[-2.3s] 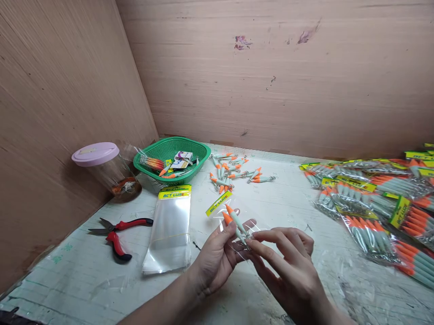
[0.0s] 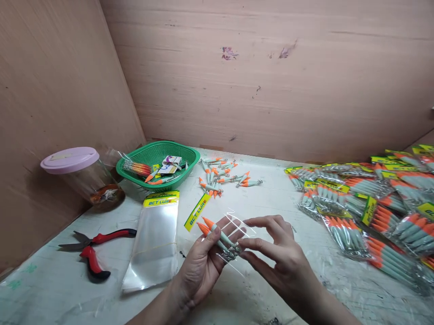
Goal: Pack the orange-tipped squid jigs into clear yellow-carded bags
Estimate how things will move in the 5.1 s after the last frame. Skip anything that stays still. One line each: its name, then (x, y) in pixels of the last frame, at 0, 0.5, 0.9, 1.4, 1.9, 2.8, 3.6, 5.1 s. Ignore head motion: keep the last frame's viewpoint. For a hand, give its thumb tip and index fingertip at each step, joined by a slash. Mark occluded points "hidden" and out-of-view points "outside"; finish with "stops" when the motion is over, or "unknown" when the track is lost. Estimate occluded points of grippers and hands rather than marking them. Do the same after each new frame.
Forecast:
clear lure bag with yellow card: (218, 239) (217, 231) (211, 229) (212, 234) (212, 234) (213, 234) (222, 239) (224, 242)
orange-tipped squid jig: (220, 234) (217, 225) (211, 225) (211, 230) (211, 230) (212, 229) (222, 236) (221, 238)
orange-tipped squid jig: (250, 184) (250, 184) (250, 184) (251, 183) (247, 196) (264, 269) (226, 228) (226, 233)
orange-tipped squid jig: hidden hidden hidden hidden hidden (247, 182) (247, 182) (252, 250)
left hand: (218, 226)/(228, 217) (217, 225)/(222, 214) (211, 219)/(220, 212) (212, 222)/(215, 215) (214, 222)/(216, 217) (213, 221)/(218, 217) (223, 229)/(226, 223) (226, 230)/(230, 225)
right hand: (247, 247)/(241, 248) (243, 235)/(244, 242) (239, 234)/(228, 232) (264, 183)/(259, 180) (262, 203)/(252, 199) (289, 278)/(278, 256) (259, 256)/(246, 253) (270, 290)/(259, 272)

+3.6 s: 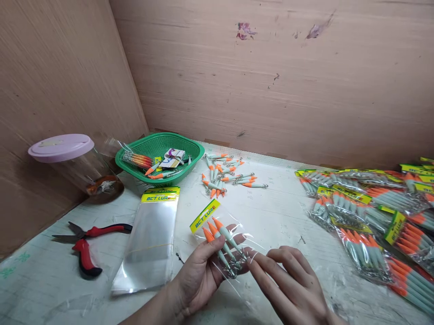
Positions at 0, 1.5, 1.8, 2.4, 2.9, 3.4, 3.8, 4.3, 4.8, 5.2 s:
clear lure bag with yellow card: (222, 246) (224, 250) (226, 250) (225, 249) (226, 246) (222, 247) (221, 247) (218, 245) (218, 243) (213, 242)
orange-tipped squid jig: (218, 250) (216, 250) (217, 252) (216, 253) (217, 255) (214, 254) (213, 257) (210, 249) (209, 248) (206, 247)
orange-tipped squid jig: (222, 243) (222, 245) (223, 247) (222, 248) (224, 250) (221, 250) (219, 252) (216, 245) (215, 244) (211, 242)
orange-tipped squid jig: (228, 237) (226, 239) (228, 241) (228, 243) (229, 246) (227, 247) (225, 247) (222, 242) (221, 242) (217, 238)
orange-tipped squid jig: (255, 185) (259, 276) (245, 252) (241, 248) (239, 247) (232, 245) (230, 241) (228, 236) (227, 237) (223, 234)
orange-tipped squid jig: hidden (245, 182) (245, 182) (245, 182) (245, 182) (245, 182) (245, 182) (241, 180) (244, 192) (261, 240)
left hand: (224, 236)/(228, 227) (227, 237)/(232, 231) (230, 239)/(235, 232) (234, 244)/(238, 239) (228, 238)/(238, 233) (232, 242)/(233, 231) (228, 239)/(229, 229) (220, 232)/(222, 229) (221, 232)/(223, 227) (218, 229)/(220, 223)
right hand: (265, 278)/(249, 271) (277, 322)/(265, 298) (273, 286)/(262, 282) (267, 277)/(268, 279) (267, 277)/(263, 280) (256, 274)/(253, 271) (251, 278)/(249, 264) (246, 187)/(239, 184) (241, 196)/(239, 193) (286, 274)/(274, 257)

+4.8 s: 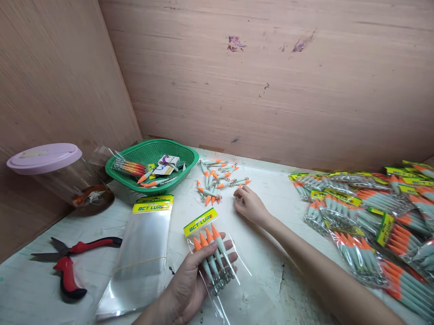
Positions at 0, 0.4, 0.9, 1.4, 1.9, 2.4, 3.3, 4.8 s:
clear lure bag with yellow card: (213, 254) (208, 254) (212, 256) (220, 263) (241, 292) (259, 314) (252, 304) (253, 308)
orange-tipped squid jig: (203, 260) (201, 258) (204, 260) (211, 269) (228, 290) (231, 296) (236, 305) (237, 308)
orange-tipped squid jig: (210, 255) (206, 253) (210, 255) (217, 264) (236, 289) (239, 295) (244, 305) (245, 309)
orange-tipped squid jig: (216, 252) (212, 248) (215, 251) (223, 260) (242, 288) (246, 294) (252, 304) (252, 308)
orange-tipped squid jig: (222, 247) (217, 243) (221, 247) (229, 256) (249, 288) (253, 294) (259, 305) (260, 309)
orange-tipped squid jig: (239, 199) (256, 250) (250, 258) (243, 267) (258, 289) (261, 295) (266, 303) (268, 308)
left hand: (216, 242)/(218, 236) (213, 239)/(215, 232) (216, 243)/(218, 235) (226, 251)/(230, 244) (243, 277)/(239, 280) outside/(283, 312) outside/(226, 311) outside/(231, 313)
right hand: (236, 202)/(234, 200) (283, 285)/(269, 268) unknown

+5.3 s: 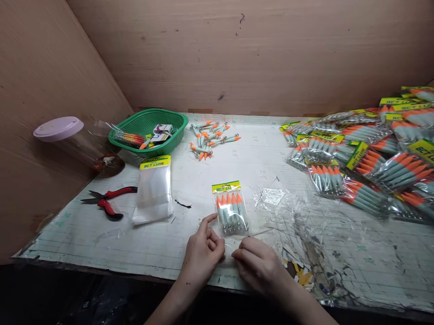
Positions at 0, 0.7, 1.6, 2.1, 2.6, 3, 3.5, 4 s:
clear lure bag with yellow card: (231, 210) (231, 212) (231, 211) (231, 212) (231, 211) (235, 224) (234, 239) (231, 238)
orange-tipped squid jig: (221, 213) (221, 214) (222, 214) (221, 214) (222, 213) (225, 225) (224, 243) (223, 244)
orange-tipped squid jig: (226, 212) (226, 214) (227, 214) (226, 214) (226, 212) (229, 225) (229, 242) (228, 241)
orange-tipped squid jig: (231, 211) (231, 213) (232, 213) (231, 213) (231, 212) (235, 224) (235, 240) (233, 239)
orange-tipped squid jig: (235, 210) (235, 212) (237, 212) (236, 212) (236, 212) (240, 224) (240, 239) (238, 238)
orange-tipped squid jig: (241, 209) (241, 211) (242, 212) (241, 211) (241, 211) (246, 223) (245, 237) (244, 235)
left hand: (222, 240)/(218, 217) (223, 241)/(218, 217) (222, 241)/(218, 217) (223, 243)/(219, 217) (205, 246)/(218, 232) (220, 259)/(227, 260) (219, 268)/(222, 267) (217, 261)/(217, 247)
right hand: (240, 258)/(237, 269) (233, 255)/(235, 270) (253, 265)/(244, 263) (255, 261)/(251, 266) (324, 236)/(319, 223) (265, 272)/(250, 269) (263, 266)/(261, 274) (258, 250)/(260, 260)

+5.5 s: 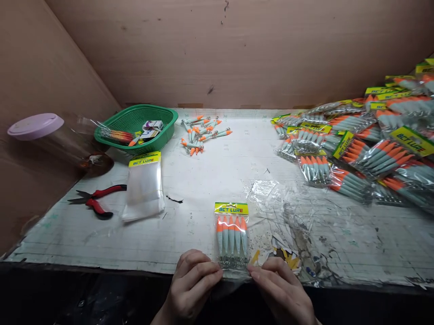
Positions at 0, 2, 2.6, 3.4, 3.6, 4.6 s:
clear lure bag with yellow card: (232, 236) (246, 212) (351, 117) (335, 118) (335, 118) hidden
clear lure bag with yellow card: (144, 187) (144, 187) (144, 187) (110, 163) (97, 154) (150, 164)
right hand: (261, 284)/(253, 273) (279, 215)/(271, 217) (314, 124)/(317, 124) unknown

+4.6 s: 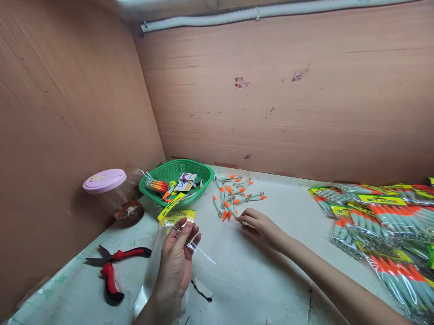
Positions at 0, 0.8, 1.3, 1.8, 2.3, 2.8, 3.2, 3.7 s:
clear lure bag with yellow card: (186, 235) (213, 248) (225, 254) (230, 262) (230, 263) (221, 257) (219, 260) (213, 251)
orange-tipped squid jig: (235, 214) (240, 244) (245, 278) (232, 258) (224, 262) (216, 256) (212, 255) (206, 247)
orange-tipped squid jig: hidden hidden hidden hidden hidden (242, 195) (256, 253) (252, 261)
orange-tipped squid jig: hidden hidden hidden hidden hidden (239, 204) (258, 300) (250, 305)
left hand: (190, 227)/(186, 221) (217, 236)/(208, 235) (234, 249)/(238, 246) (240, 257)/(250, 257) (227, 246)/(235, 246) (220, 244)/(225, 241) (217, 244)/(222, 238) (209, 238)/(214, 232)

